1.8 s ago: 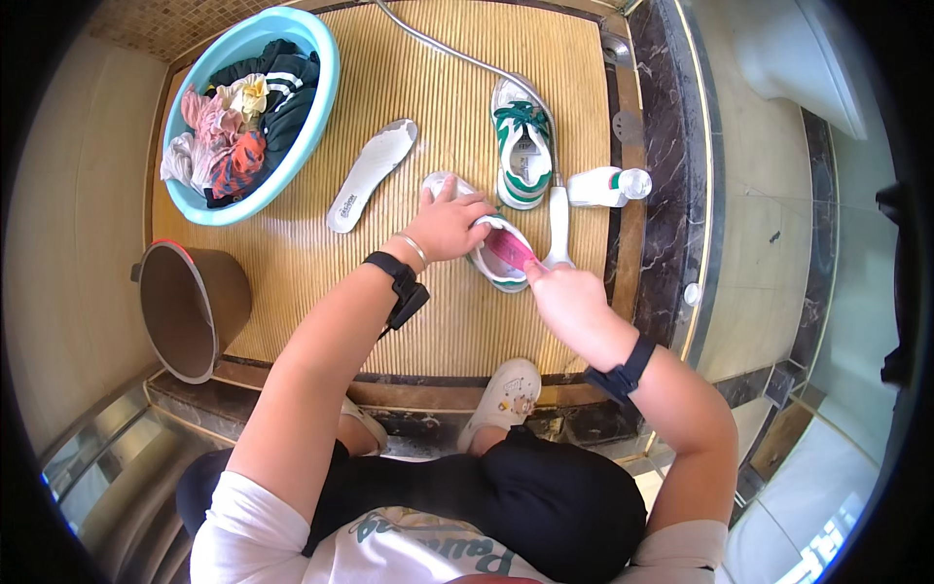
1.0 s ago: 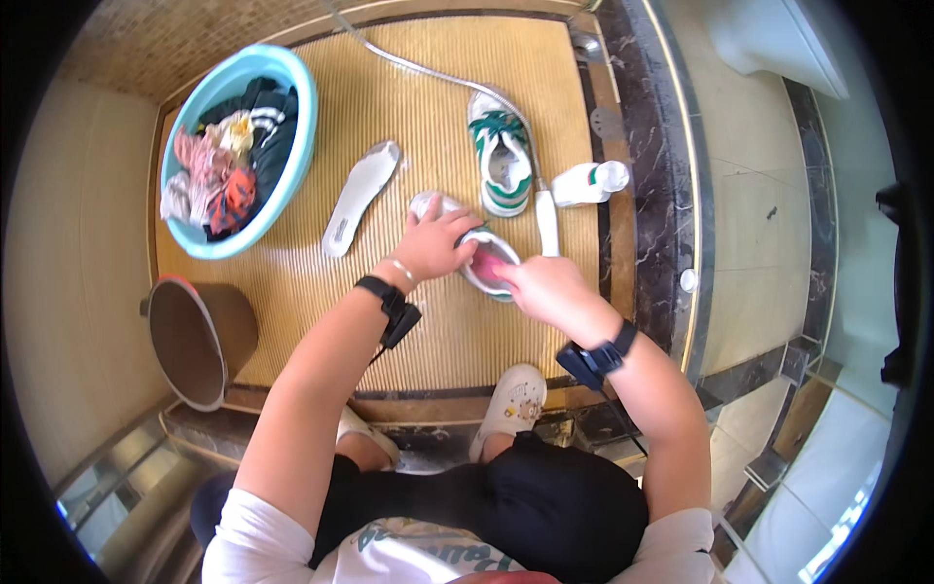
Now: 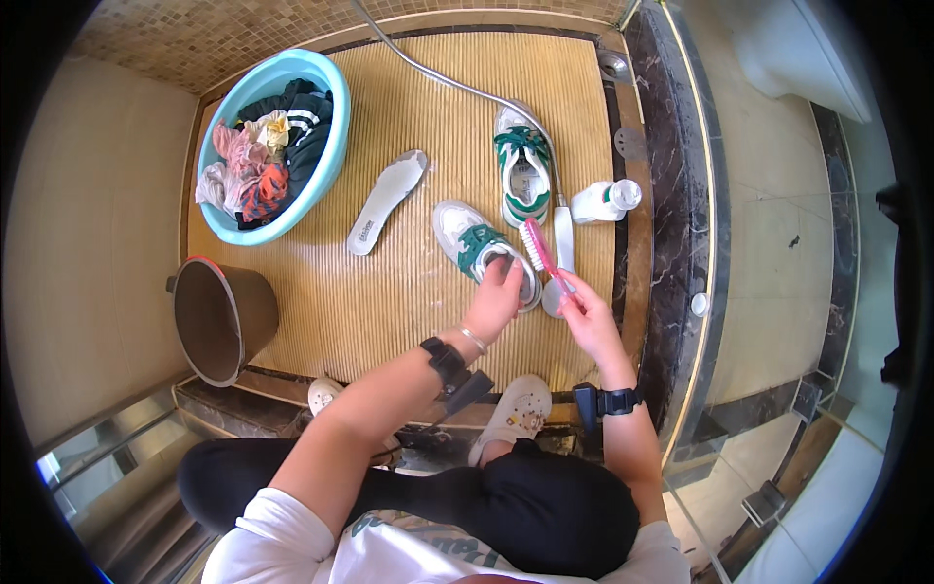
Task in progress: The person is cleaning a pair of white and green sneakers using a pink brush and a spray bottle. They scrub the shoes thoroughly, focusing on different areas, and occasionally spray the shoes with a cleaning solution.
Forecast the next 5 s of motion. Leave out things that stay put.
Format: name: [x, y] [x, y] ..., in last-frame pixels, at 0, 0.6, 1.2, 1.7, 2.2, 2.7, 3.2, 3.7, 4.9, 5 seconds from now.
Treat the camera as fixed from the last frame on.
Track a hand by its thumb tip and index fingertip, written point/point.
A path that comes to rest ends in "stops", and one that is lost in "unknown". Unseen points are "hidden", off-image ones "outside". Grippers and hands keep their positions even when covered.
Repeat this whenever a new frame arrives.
white and green sneaker: [483, 253] [451, 243] [466, 258] [458, 273] [467, 264] [466, 277] [457, 275] [447, 183] [450, 169] [443, 173]
pink scrub brush: [546, 258] [545, 257] [494, 262] [502, 265] [468, 248] [448, 244] [488, 243] [458, 157] [486, 162] [462, 202]
left hand: [517, 259]/[512, 265] [449, 256]/[456, 268] [468, 256]/[467, 266] [463, 281]/[464, 278] [468, 284]/[468, 277] [459, 285]/[458, 283] [409, 234]/[424, 239] [422, 179]/[444, 167] [424, 174]/[449, 159] [424, 174]/[445, 157]
right hand: [558, 302]/[556, 273] [556, 303]/[557, 270] [502, 295]/[495, 267] [514, 296]/[504, 272] [497, 284]/[473, 255] [477, 264]/[446, 246] [513, 277]/[491, 248] [478, 215]/[459, 168] [499, 205]/[489, 165] [480, 245]/[462, 205]

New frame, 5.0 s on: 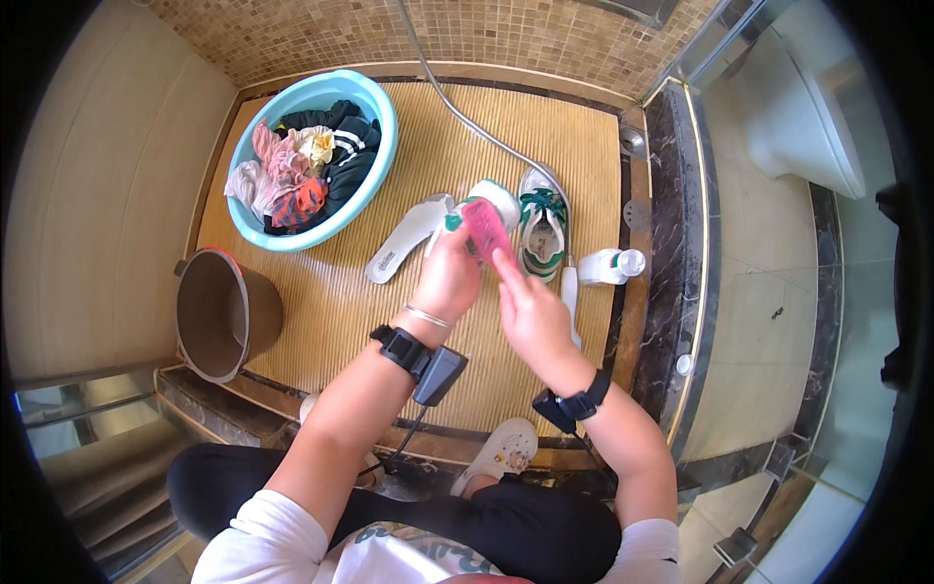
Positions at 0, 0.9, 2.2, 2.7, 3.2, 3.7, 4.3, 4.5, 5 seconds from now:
white and green sneaker: [479, 219] [472, 243] [460, 284] [469, 285] [481, 305] [477, 296] [476, 295] [480, 300] [461, 301]
pink scrub brush: [495, 248] [516, 257] [487, 318] [473, 330] [488, 300] [475, 317] [472, 318] [508, 268] [481, 299]
left hand: [465, 216]/[483, 204] [502, 259]/[515, 247] [476, 337]/[486, 331] [443, 302]/[466, 297] [442, 295]/[475, 291] [435, 292]/[468, 289] [430, 284]/[465, 279] [441, 278]/[474, 273] [440, 280]/[457, 279]
right hand: [504, 289]/[496, 251] [520, 299]/[517, 265] [498, 348]/[491, 325] [480, 360]/[475, 333] [499, 326]/[489, 304] [494, 345]/[480, 323] [493, 335]/[478, 319] [517, 296]/[508, 274] [491, 327]/[481, 306]

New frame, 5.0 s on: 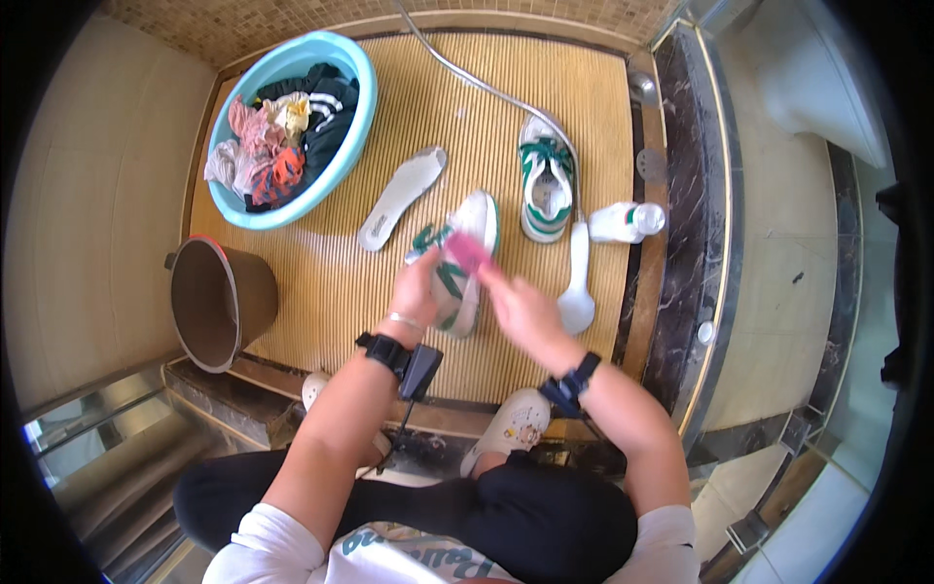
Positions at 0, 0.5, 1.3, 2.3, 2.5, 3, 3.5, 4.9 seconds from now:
white and green sneaker: [458, 266] [467, 258] [454, 260] [458, 261] [444, 252] [438, 260] [439, 254] [427, 231]
pink scrub brush: [479, 263] [516, 201] [514, 226] [506, 214] [469, 310] [459, 260] [464, 266] [446, 235]
left hand: [433, 244]/[453, 242] [447, 252]/[445, 242] [433, 245]/[434, 240] [446, 275]/[446, 269] [423, 268]/[426, 265] [422, 283]/[420, 267] [445, 322]/[398, 276] [392, 196]/[390, 224]
right hand: [491, 293]/[479, 271] [525, 226]/[514, 205] [525, 254]/[513, 233] [515, 238]/[506, 215] [488, 331]/[468, 314] [479, 282]/[461, 265] [477, 292]/[464, 271] [456, 268]/[449, 245]

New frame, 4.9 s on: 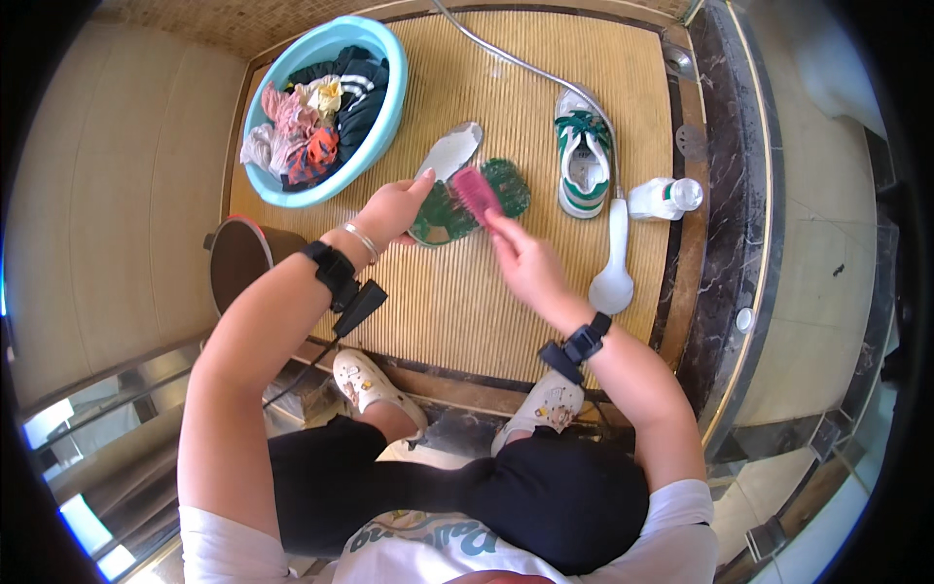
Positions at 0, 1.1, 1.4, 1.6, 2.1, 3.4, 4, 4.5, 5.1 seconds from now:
white and green sneaker: [467, 204] [515, 220] [518, 229] [526, 240] [512, 234] [517, 243] [497, 235] stops
pink scrub brush: [486, 209] [612, 262] [601, 286] [579, 283] [575, 280] [575, 280] [569, 271] [547, 232] [522, 217]
left hand: [431, 170]/[431, 198] [483, 253]/[467, 201] [477, 271]/[481, 207] [486, 293]/[492, 227] [472, 282]/[456, 218] [479, 296]/[476, 236] [471, 293]/[452, 238] [468, 298]/[481, 248] [472, 307]/[491, 248]
right hand: [496, 242]/[489, 219] [605, 292]/[615, 276] [601, 299]/[597, 293] [577, 298]/[582, 282] [605, 259]/[614, 258] [614, 263]/[624, 259] [554, 290]/[570, 280] [552, 265]/[555, 233] [532, 250]/[524, 217]

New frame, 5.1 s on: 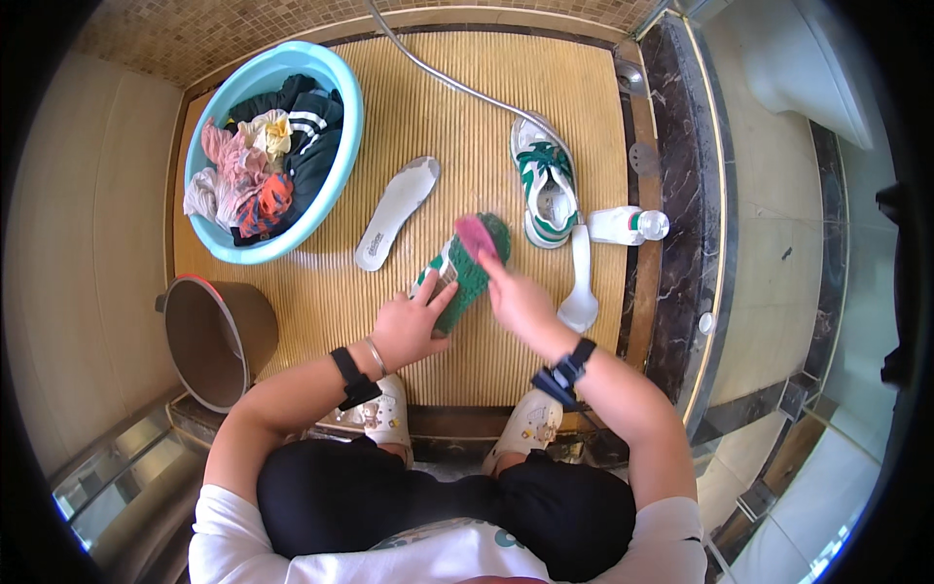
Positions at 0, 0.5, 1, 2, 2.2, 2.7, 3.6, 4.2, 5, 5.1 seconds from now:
white and green sneaker: [460, 273] [461, 271] [461, 269] [446, 261] [444, 260] [451, 258] stops
pink scrub brush: [483, 251] [479, 273] [491, 257] [456, 289] [510, 251] [463, 274] [478, 251] [448, 300] [498, 277] [473, 289]
left hand: [443, 345]/[455, 286] [439, 342]/[450, 284] [434, 332]/[410, 270] [424, 310]/[390, 244] [421, 309]/[389, 247] [435, 306]/[408, 242] [432, 309]/[414, 238] [429, 305]/[405, 237] [420, 309]/[407, 249] [416, 312]/[406, 251]
right hand: [496, 282]/[485, 251] [497, 294]/[481, 267] [501, 288]/[484, 263] [477, 316]/[461, 287] [510, 287]/[500, 260] [482, 310]/[464, 282] [480, 290]/[466, 266] [475, 325]/[456, 303] [506, 308]/[488, 287] [500, 313]/[476, 295]

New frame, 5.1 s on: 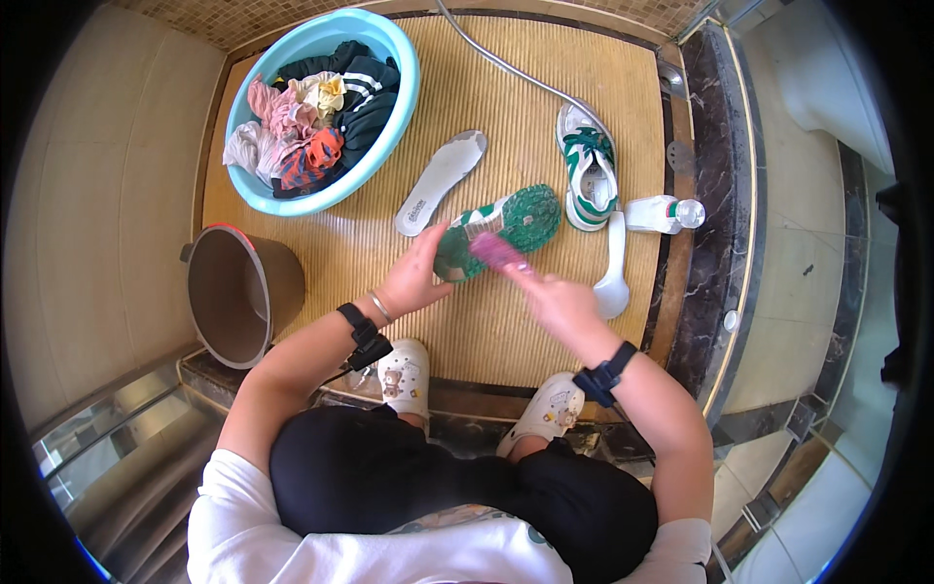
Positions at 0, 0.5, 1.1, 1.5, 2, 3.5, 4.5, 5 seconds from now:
white and green sneaker: [495, 232] [492, 223] [492, 219] [494, 222] [496, 223] [501, 225] [498, 228] [511, 255]
pink scrub brush: [509, 263] [496, 265] [484, 276] [479, 274] [540, 214] [524, 250] [536, 225] [551, 227]
left hand: [450, 282]/[446, 220] [450, 275]/[442, 206] [452, 272]/[442, 199] [453, 274]/[445, 203] [453, 275]/[445, 207] [462, 280]/[480, 231] [468, 265]/[468, 220] [469, 244]/[478, 252]
right hand: [533, 289]/[512, 270] [527, 292]/[500, 272] [516, 294]/[497, 273] [504, 294]/[485, 275] [534, 250]/[525, 225] [527, 274]/[524, 247] [543, 260]/[540, 231] [549, 270]/[541, 240]

